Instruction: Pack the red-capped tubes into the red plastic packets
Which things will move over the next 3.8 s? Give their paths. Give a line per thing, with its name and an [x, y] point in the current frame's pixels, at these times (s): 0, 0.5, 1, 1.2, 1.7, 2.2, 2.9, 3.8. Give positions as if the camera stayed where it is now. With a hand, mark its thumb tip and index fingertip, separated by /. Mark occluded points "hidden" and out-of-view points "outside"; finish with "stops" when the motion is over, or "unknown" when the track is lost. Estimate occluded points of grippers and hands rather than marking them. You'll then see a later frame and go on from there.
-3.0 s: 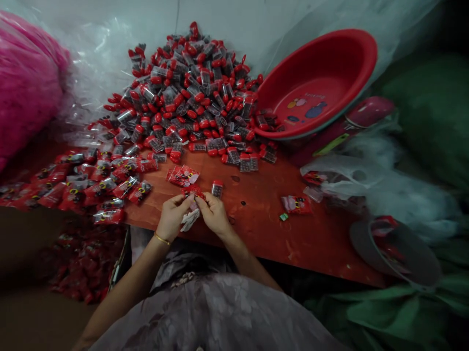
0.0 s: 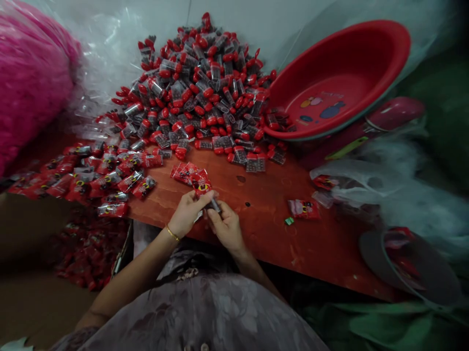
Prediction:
red plastic packet: [203, 188] [202, 185] [178, 180] hidden hidden hidden hidden hidden
red-capped tube: [215, 204] [214, 200] [183, 184] hidden hidden hidden hidden hidden
red plastic packet: [189, 174] [189, 174] [189, 174] [189, 174] [193, 173] [193, 170] [190, 168] [202, 180]
pair of red-capped tubes: [254, 163] [254, 163] [254, 163] [254, 163] [226, 163] stops
left hand: [214, 191]/[217, 195] [214, 195]/[220, 200] [184, 183]/[190, 191] [104, 160]/[130, 158] [194, 180]/[190, 168] [192, 182]/[189, 165] [190, 177]/[192, 175] [206, 183]/[203, 183]
right hand: [208, 209]/[207, 210] [206, 206]/[211, 212] [197, 189]/[206, 182] [240, 165]/[250, 157] [201, 175]/[208, 170] [204, 166]/[202, 168] [196, 164]/[194, 170] [207, 181]/[203, 192]

